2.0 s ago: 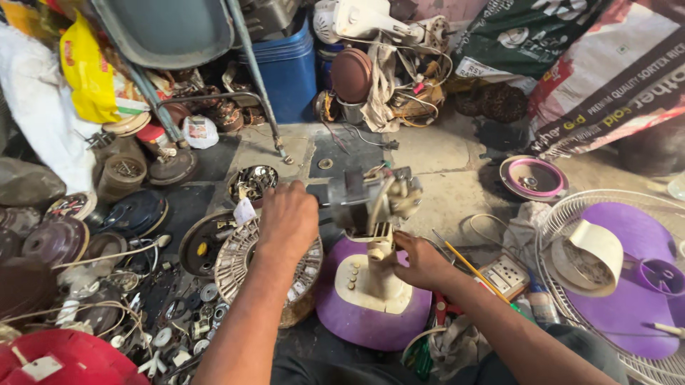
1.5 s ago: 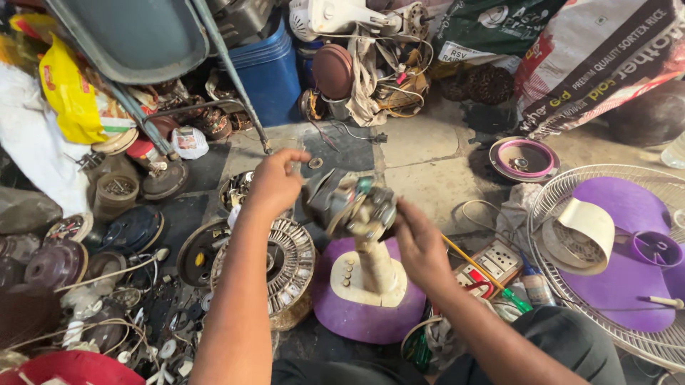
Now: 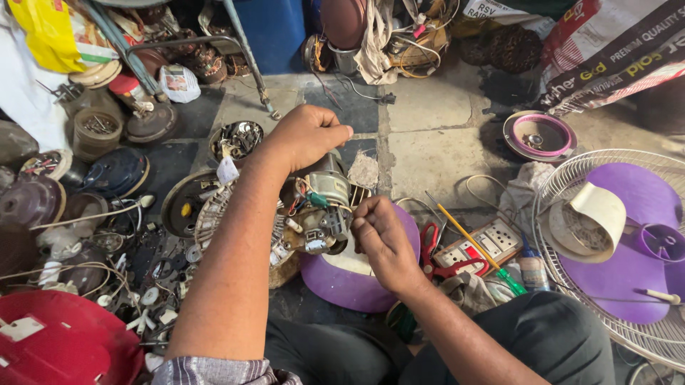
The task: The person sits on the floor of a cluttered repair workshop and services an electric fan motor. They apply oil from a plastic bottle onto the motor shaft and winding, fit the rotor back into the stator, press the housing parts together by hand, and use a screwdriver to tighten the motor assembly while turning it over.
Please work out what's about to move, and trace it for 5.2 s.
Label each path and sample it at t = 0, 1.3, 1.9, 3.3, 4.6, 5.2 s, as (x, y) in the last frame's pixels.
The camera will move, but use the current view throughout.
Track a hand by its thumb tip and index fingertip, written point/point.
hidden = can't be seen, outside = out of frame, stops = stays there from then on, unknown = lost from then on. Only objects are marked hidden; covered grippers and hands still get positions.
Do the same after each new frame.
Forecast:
table fan with exposed motor and purple base: (330, 219) (329, 216) (330, 215) (333, 218) (345, 214) (345, 217)
left hand: (349, 133)/(336, 145) (344, 131)/(332, 144) (341, 136)/(340, 132) (344, 178)/(323, 182) (368, 166)/(336, 175) (364, 167)/(333, 180)
right hand: (360, 220)/(359, 220) (351, 204)/(351, 208) (343, 204)/(342, 186) (354, 197)/(357, 202) (399, 329)/(394, 323) (449, 305)/(449, 301)

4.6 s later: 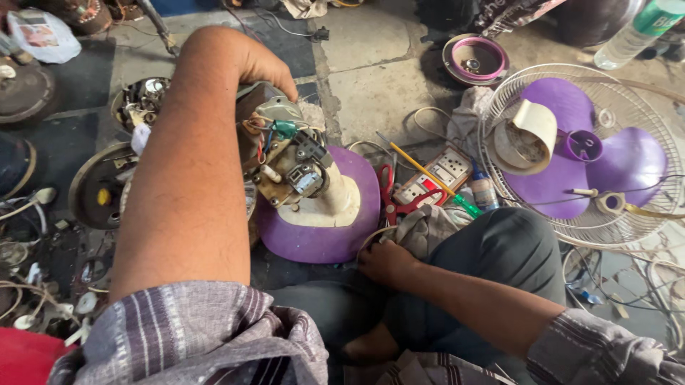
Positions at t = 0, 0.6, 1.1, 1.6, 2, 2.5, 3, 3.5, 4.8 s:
table fan with exposed motor and purple base: (294, 166) (295, 169) (289, 173) (247, 151) (277, 151) (280, 156) (277, 164) (259, 165) (260, 167)
large screwdriver with green handle and yellow shaft: hidden hidden hidden hidden hidden hidden (429, 207) (347, 192) (335, 188)
red-handled scissors: (392, 205) (397, 197) (393, 174) stops
dirty grey rag: (428, 228) (441, 221) (432, 227) (432, 227) (432, 227) (449, 220) (430, 223) stops
left hand: (311, 106)/(275, 122) (306, 107)/(273, 128) (302, 107)/(271, 126) (238, 84)/(214, 102) (273, 85)/(253, 102) (275, 84)/(250, 97) (263, 100)/(248, 108) (248, 110)/(234, 117) (245, 111)/(237, 122)
right hand: (367, 271)/(360, 266) (409, 238)/(408, 235) (340, 278)/(344, 262) (349, 252)/(339, 234) (373, 220)/(368, 209) (400, 211)/(403, 211) (424, 216)/(429, 195) (353, 210)/(355, 184) (344, 209)/(341, 183)

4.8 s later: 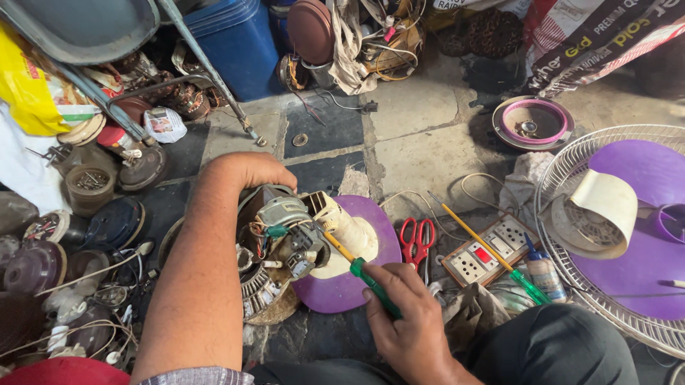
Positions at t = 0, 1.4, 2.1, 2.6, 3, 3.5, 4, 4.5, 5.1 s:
table fan with exposed motor and purple base: (305, 237) (308, 233) (310, 230) (312, 230) (313, 231) (316, 231) (323, 229) (324, 229) (329, 226)
large screwdriver with green handle and yellow shaft: (362, 269) (362, 262) (361, 257) (365, 252) (366, 252) (370, 245) (373, 244) (379, 239) (380, 241)
left hand: (293, 189)/(288, 196) (298, 182)/(288, 182) (299, 182)/(293, 183) (301, 181)/(294, 187) (302, 178)/(291, 177) (307, 175)/(298, 183) (311, 174)/(302, 188) (312, 175)/(305, 188) (317, 170)/(312, 185)
right hand: (369, 292)/(368, 265) (377, 284)/(390, 260) (377, 280)/(387, 259) (387, 275)/(394, 252) (387, 275)/(396, 252) (395, 271)/(405, 245) (399, 267)/(412, 242) (409, 254)/(416, 232) (409, 257)/(418, 234)

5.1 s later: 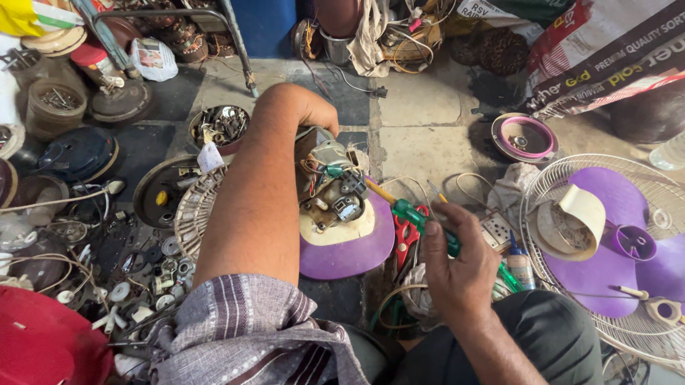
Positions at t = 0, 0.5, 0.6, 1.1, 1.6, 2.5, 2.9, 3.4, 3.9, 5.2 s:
table fan with exposed motor and purple base: (334, 195) (337, 196) (338, 196) (337, 196) (334, 196) (321, 201) (320, 203) (323, 203) (322, 203) (330, 206)
large screwdriver with green handle and yellow shaft: (404, 209) (408, 207) (408, 207) (409, 206) (401, 215) (387, 227) (367, 246) (360, 252) (362, 253) (367, 250)
left hand: (334, 136)/(325, 151) (336, 138)/(326, 152) (336, 137)/(326, 150) (336, 137)/(325, 149) (337, 136)/(322, 144) (331, 146)/(318, 134) (326, 142)/(320, 131) (328, 146)/(325, 137) (329, 143)/(327, 137) (335, 145)/(333, 137)
right hand: (430, 227)/(443, 207) (434, 227)/(446, 205) (437, 222)/(446, 203) (433, 227)/(450, 205) (419, 230)/(420, 215) (396, 241)/(400, 228) (370, 246)/(367, 253) (370, 242)/(363, 249) (371, 240)/(361, 246) (377, 237)/(355, 253)

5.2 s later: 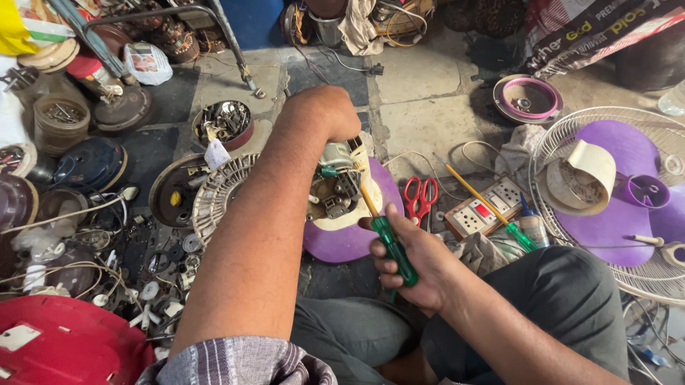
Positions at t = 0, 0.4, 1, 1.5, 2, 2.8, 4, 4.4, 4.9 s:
table fan with exposed motor and purple base: (339, 187) (340, 187) (341, 187) (341, 186) (341, 187) (342, 186) (354, 178) (352, 178) (345, 171)
large screwdriver with green handle and yellow shaft: (381, 226) (380, 225) (381, 224) (382, 225) (381, 223) (385, 224) (432, 176) (430, 163) (454, 131)
left hand: (338, 126)/(335, 119) (339, 125)/(336, 119) (339, 123)/(337, 118) (342, 122)/(340, 118) (342, 123)/(338, 117) (342, 123)/(338, 117) (344, 97)/(336, 104) (341, 99)/(338, 112) (314, 78)/(318, 87)
right hand: (389, 212)/(370, 229) (391, 211)/(374, 229) (390, 212)/(376, 220) (393, 203)/(378, 217) (390, 209)/(383, 218) (395, 205)/(382, 219) (419, 157)/(418, 165) (420, 174)/(410, 155) (453, 140)/(442, 118)

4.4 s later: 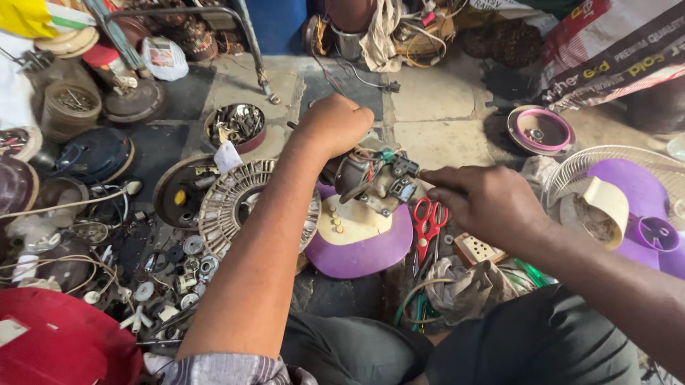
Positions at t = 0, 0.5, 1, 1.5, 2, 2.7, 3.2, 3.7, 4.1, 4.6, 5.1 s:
table fan with exposed motor and purple base: (366, 195) (362, 187) (359, 177) (363, 164) (364, 162) stops
large screwdriver with green handle and yellow shaft: (449, 187) (475, 158) (421, 207) (437, 180) (439, 168) (455, 168) (455, 167) (457, 166) (455, 163) (458, 168) (451, 173)
left hand: (364, 115)/(358, 127) (341, 92)/(342, 100) (338, 178)/(320, 139) (359, 166)/(333, 145) (360, 165)/(333, 146) (369, 160)/(336, 141) (368, 164)/(332, 145) (368, 166)/(331, 148) stops
right hand: (438, 197)/(430, 177) (474, 167)/(463, 144) (425, 229)/(412, 196) (444, 208)/(427, 169) (451, 197)/(422, 158) (452, 179)/(464, 163) (454, 180)/(460, 150) (452, 175)/(460, 165) (448, 172)/(457, 155) (438, 161)/(441, 178) (439, 163)/(428, 159)

